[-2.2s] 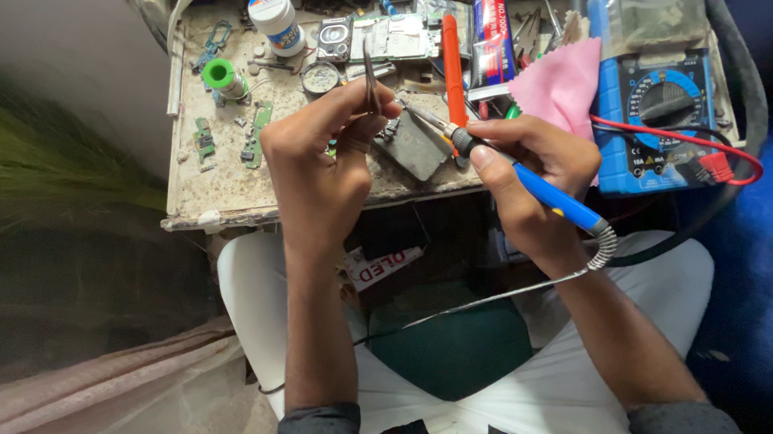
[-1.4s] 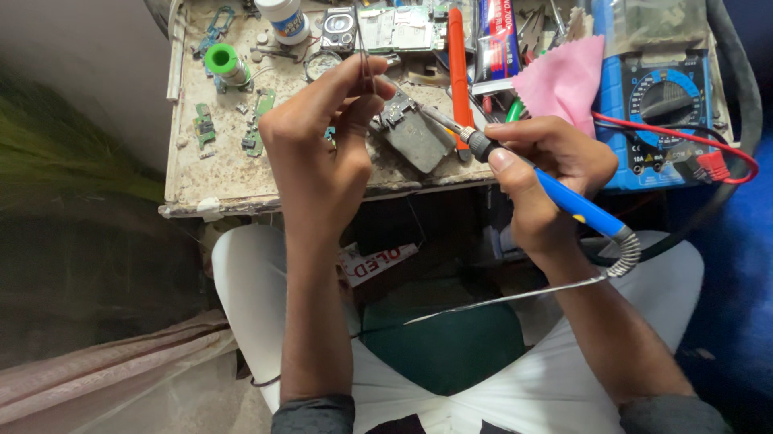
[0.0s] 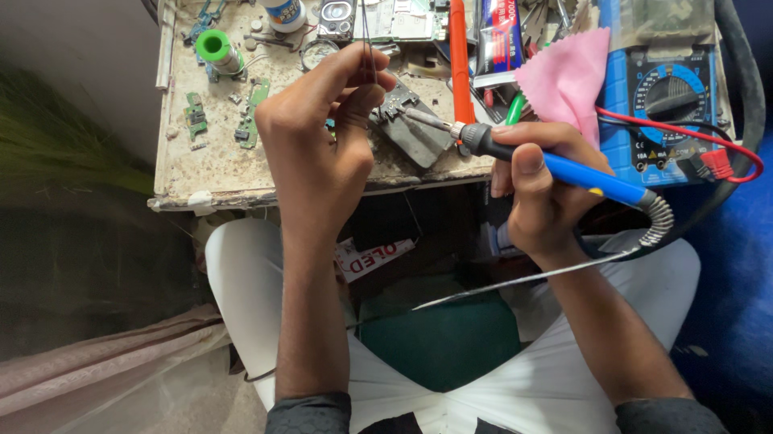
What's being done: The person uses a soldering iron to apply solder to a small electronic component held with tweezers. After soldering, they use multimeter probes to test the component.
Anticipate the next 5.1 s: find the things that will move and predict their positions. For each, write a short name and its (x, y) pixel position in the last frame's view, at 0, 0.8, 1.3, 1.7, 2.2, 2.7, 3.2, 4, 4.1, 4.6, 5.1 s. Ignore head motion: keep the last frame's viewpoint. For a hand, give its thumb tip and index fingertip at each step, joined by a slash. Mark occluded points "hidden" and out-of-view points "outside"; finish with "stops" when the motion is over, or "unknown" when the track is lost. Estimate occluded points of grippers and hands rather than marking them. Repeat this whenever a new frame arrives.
right hand: (523, 152)/(503, 140) (521, 140)/(505, 140) (524, 137)/(506, 139) (521, 140)/(503, 139) (521, 140)/(506, 139) (519, 140)/(503, 138) (519, 135)/(504, 137) stops

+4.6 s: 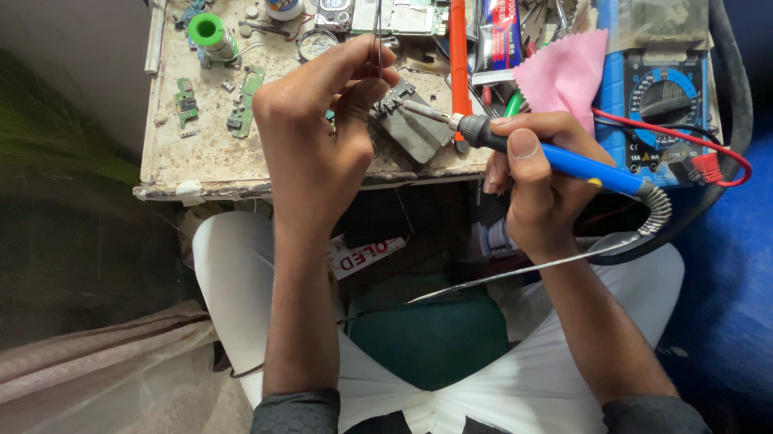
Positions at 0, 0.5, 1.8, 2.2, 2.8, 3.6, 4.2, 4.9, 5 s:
left hand: (363, 80)/(384, 47) (366, 78)/(384, 44) (366, 75)/(383, 52) (380, 68)/(389, 47) (369, 75)/(387, 50) (369, 71)/(389, 31) (370, 71)/(388, 35) (363, 77)/(384, 42) (362, 77)/(382, 44)

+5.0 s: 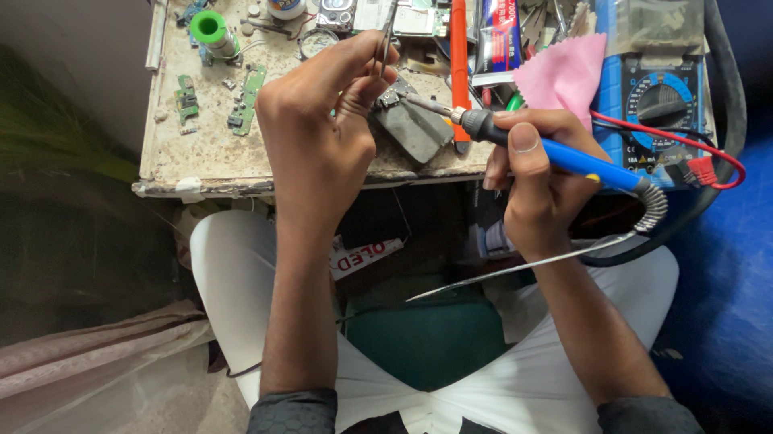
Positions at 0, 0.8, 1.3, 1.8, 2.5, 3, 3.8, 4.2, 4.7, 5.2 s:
metal tweezers: (386, 39) (394, 35) (389, 35) (361, 33) (340, 34) (366, 33) (349, 36) (328, 24) (313, 9) (365, 24)
left hand: (367, 76)/(389, 45) (369, 75)/(391, 41) (370, 77)/(389, 41) (372, 58)/(377, 35) (361, 50)/(359, 30) (380, 61)/(375, 50) (368, 47)/(366, 30) (347, 46)/(350, 36) (366, 28)/(356, 27) (379, 31)/(375, 6)

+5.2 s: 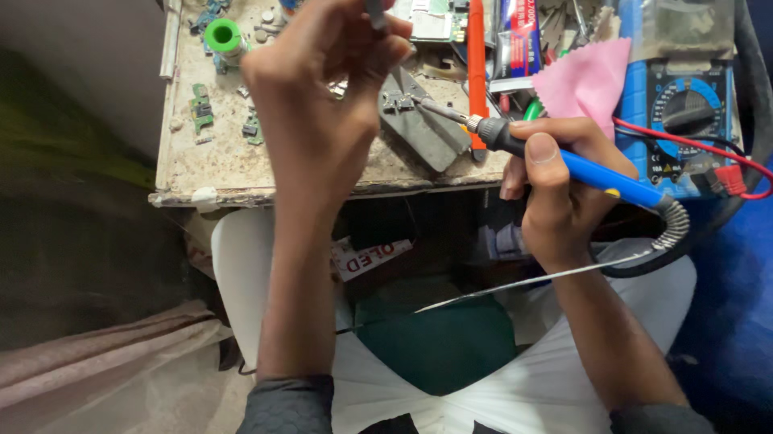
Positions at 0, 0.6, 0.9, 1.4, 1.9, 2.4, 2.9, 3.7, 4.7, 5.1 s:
metal tweezers: (382, 30) (389, 46) (389, 47) (389, 48) (390, 53) (391, 52) stops
left hand: (396, 36)/(392, 11) (406, 41)/(395, 18) (404, 44)/(392, 27) (399, 37)/(394, 29) (405, 37)/(393, 26) (404, 41)/(388, 32) (406, 37)/(391, 25) stops

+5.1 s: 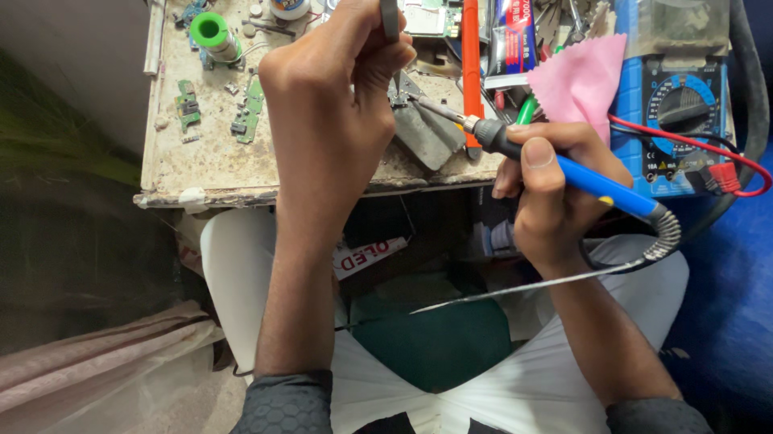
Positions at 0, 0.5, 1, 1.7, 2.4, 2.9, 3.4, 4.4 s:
right hand: (538, 142)/(520, 144) (535, 142)/(517, 144) (536, 140)/(518, 145) (528, 144)/(511, 146) (524, 143)/(508, 143) (522, 144)/(505, 144) stops

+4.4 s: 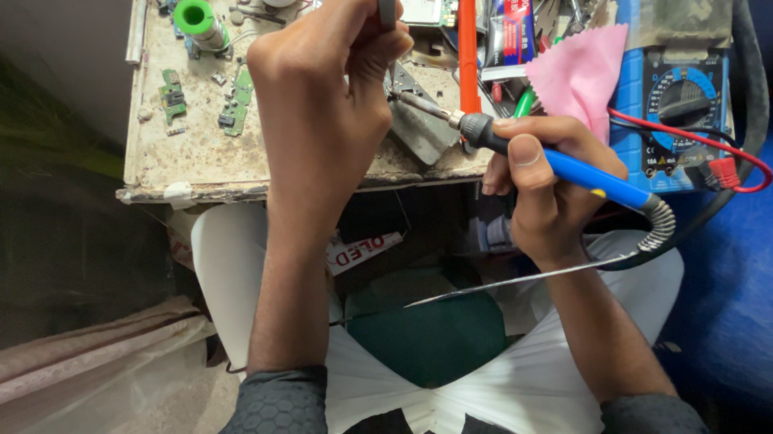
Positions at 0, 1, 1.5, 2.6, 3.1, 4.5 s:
blue soldering iron: (542, 159) (549, 164) (553, 159) (547, 164) (553, 163) (559, 162)
right hand: (520, 142)/(505, 137) (531, 141)/(512, 143) (533, 136)/(514, 139) (529, 140)/(511, 142) (535, 142)/(516, 143) (540, 137)/(522, 141)

